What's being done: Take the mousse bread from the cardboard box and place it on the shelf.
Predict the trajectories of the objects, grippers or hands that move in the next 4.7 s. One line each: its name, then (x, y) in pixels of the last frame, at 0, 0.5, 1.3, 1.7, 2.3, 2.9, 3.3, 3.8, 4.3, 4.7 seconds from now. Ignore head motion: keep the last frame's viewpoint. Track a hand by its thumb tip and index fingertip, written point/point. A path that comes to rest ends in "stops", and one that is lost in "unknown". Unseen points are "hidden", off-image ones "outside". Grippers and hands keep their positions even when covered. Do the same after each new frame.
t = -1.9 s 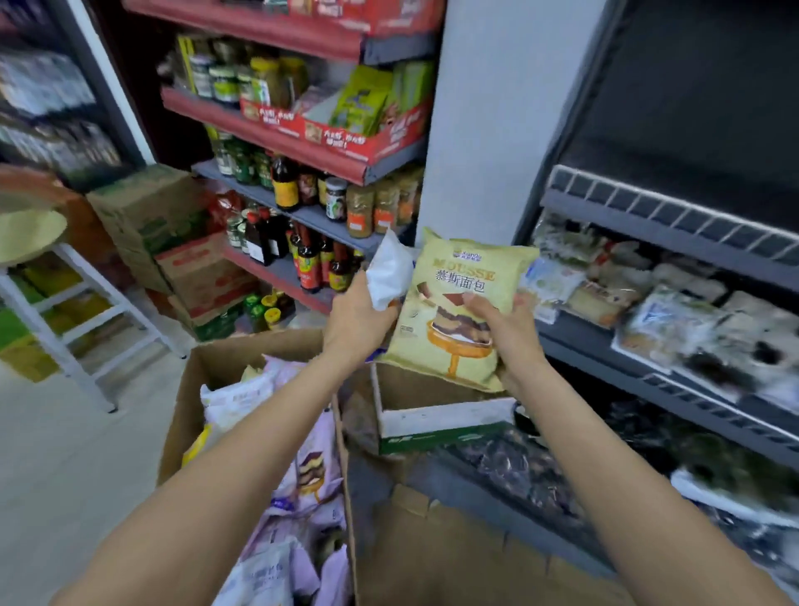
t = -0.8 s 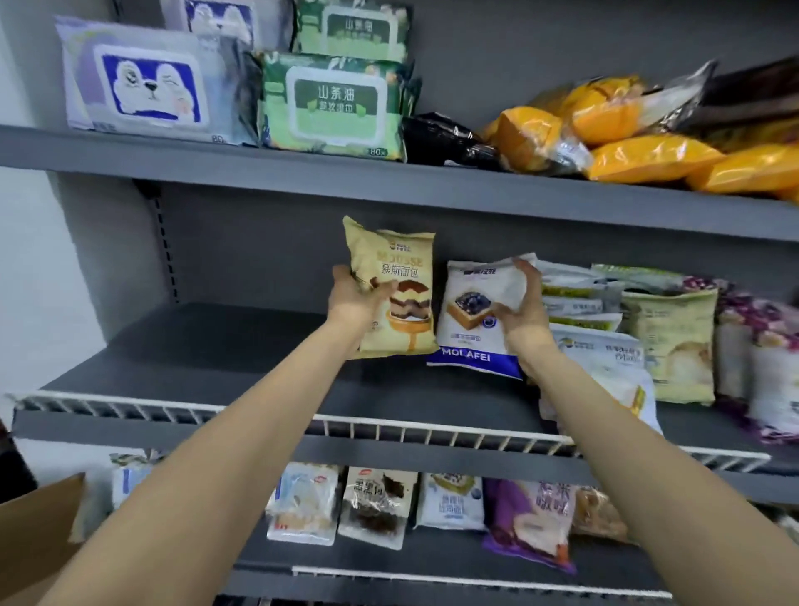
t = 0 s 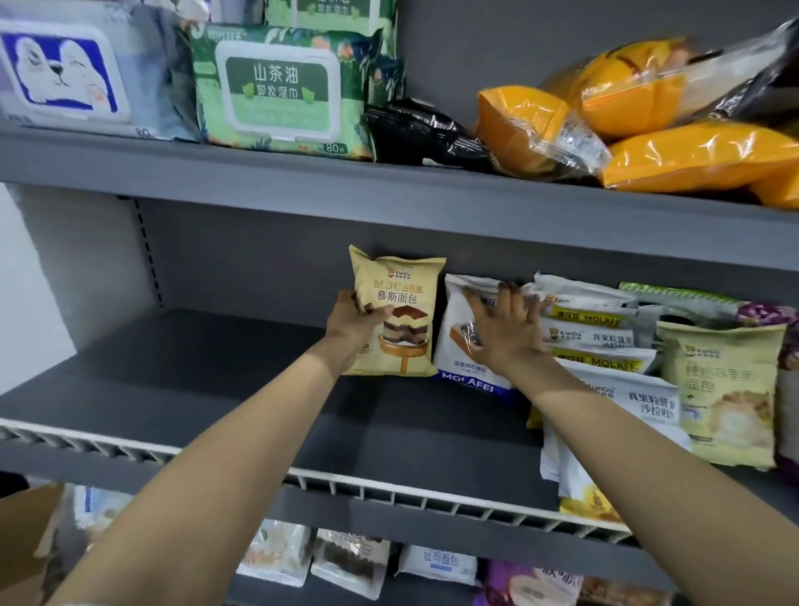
yellow mousse bread pack: (395, 314) (391, 303) (397, 311) (406, 289) stops
white and blue blueberry bread pack: (476, 335) (482, 326) (486, 326) stops
left hand: (394, 306)/(368, 299) (390, 295)/(372, 288) (378, 312)/(360, 290) (221, 390)/(231, 393) unknown
right hand: (460, 340)/(470, 279) (461, 324)/(461, 272) (450, 339)/(450, 279) (277, 392)/(254, 389) outside unknown

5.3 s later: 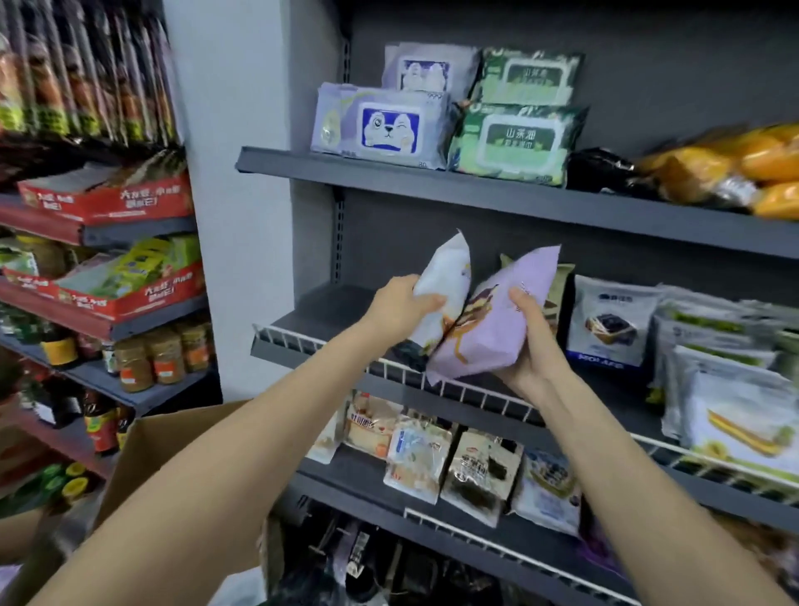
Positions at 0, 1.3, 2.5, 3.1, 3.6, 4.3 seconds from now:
white sandwich toast pack with dark bottom: (439, 295) (470, 272) (628, 317) (592, 332) stops
purple mousse bread pack: (496, 319) (527, 306) (537, 306) (527, 308) stops
left hand: (445, 295)/(432, 302) (455, 259)/(454, 263) (542, 299)/(542, 267) (281, 455)/(271, 474) outside outside
right hand: (504, 291)/(477, 306) (541, 307)/(568, 282) (597, 309)/(586, 272) (306, 460)/(304, 469) outside outside

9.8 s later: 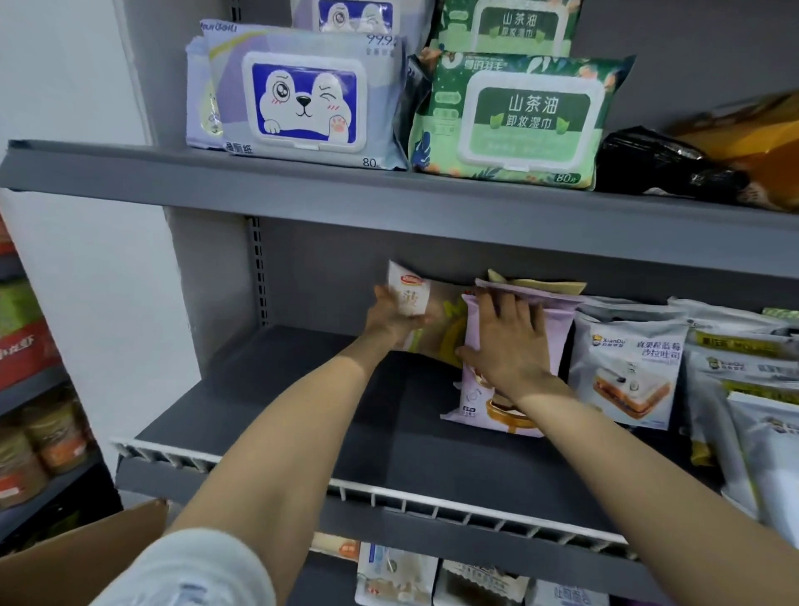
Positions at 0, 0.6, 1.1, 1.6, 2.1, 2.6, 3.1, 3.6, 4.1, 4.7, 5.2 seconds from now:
clear and white kiwi bread pack: (427, 315) (434, 329) stops
pink and blue taro bread pack: hidden hidden hidden hidden hidden hidden hidden hidden outside (549, 402) (564, 378)
white sandwich toast pack with dark bottom: hidden hidden hidden hidden hidden hidden hidden outside (341, 524) (625, 378) (604, 376)
left hand: (430, 319)/(392, 296) (410, 327)/(393, 315) (195, 468)/(180, 473) unknown
right hand: (459, 340)/(483, 279) (461, 340)/(474, 292) (250, 479)/(239, 464) unknown

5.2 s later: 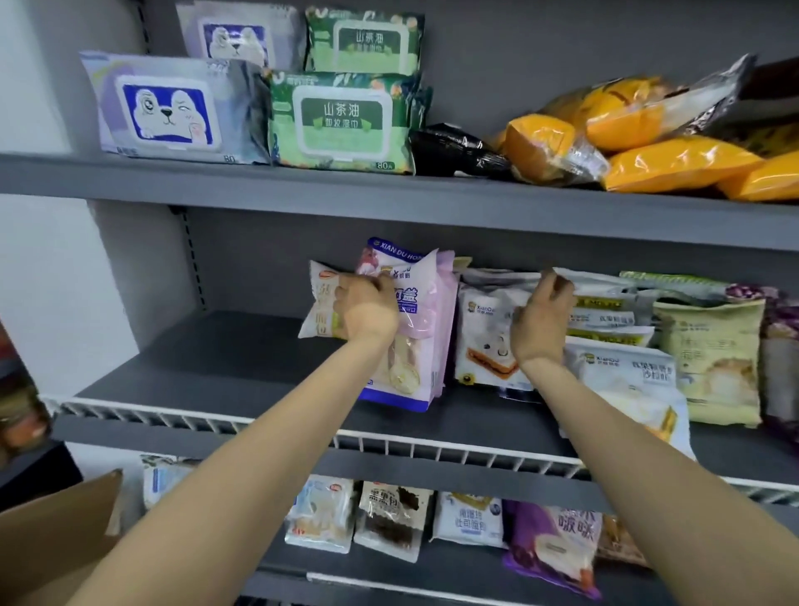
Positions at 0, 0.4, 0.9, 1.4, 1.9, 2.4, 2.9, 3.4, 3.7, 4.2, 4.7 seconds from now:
pink and blue taro bread pack: (403, 325) (377, 325) (273, 292) (283, 285) (266, 280) (273, 237) stops
white sandwich toast pack with dark bottom: (494, 337) (516, 335) (505, 342) stops
left hand: (378, 269)/(350, 280) (357, 276)/(335, 289) (246, 280)/(249, 269) (263, 294)/(253, 262) (216, 295)/(218, 282) outside outside outside outside outside unknown
right hand: (520, 311)/(540, 272) (443, 313)/(440, 277) (278, 300)/(292, 255) (281, 298)/(288, 264) (250, 311)/(255, 286) outside outside outside outside outside outside

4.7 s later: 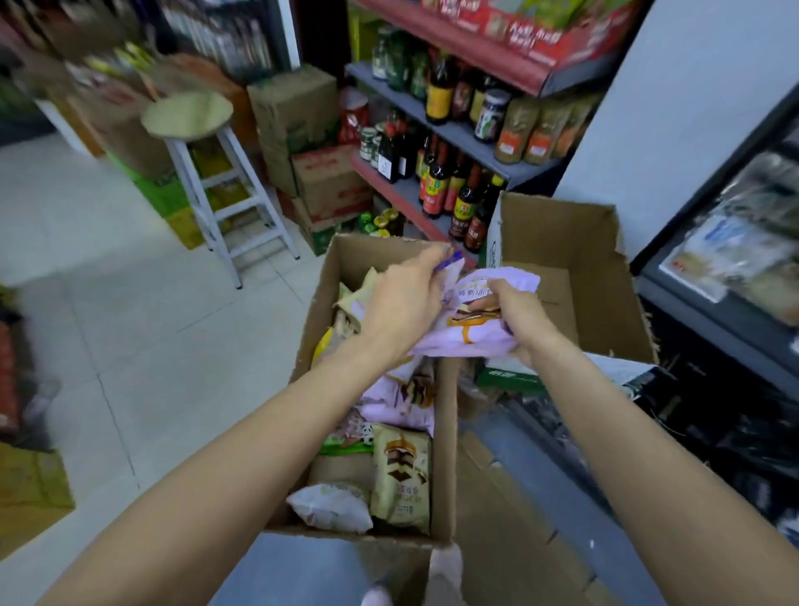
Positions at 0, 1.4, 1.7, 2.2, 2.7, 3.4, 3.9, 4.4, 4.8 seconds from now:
pink and blue taro bread pack: (443, 275) outside outside outside outside outside hidden hidden hidden
purple mousse bread pack: (478, 314) outside outside outside outside outside hidden hidden hidden
white and yellow pineapple toast pack: (368, 310) (368, 310) (368, 310) (368, 310) (368, 310) (368, 310) (368, 310) (389, 345) (393, 354)
clear bread pack with yellow and white ends: (330, 344) (330, 344) (330, 344) (330, 344) (330, 344) (330, 344) (330, 344) (333, 382) (348, 379)
left hand: (438, 264)/(440, 247) outside outside outside outside outside (498, 308)/(492, 316) (351, 344)/(336, 335) (335, 333)/(336, 331)
right hand: (478, 283)/(464, 307) outside outside outside outside outside (577, 303)/(559, 307) (402, 344)/(413, 310) (407, 348)/(414, 331)

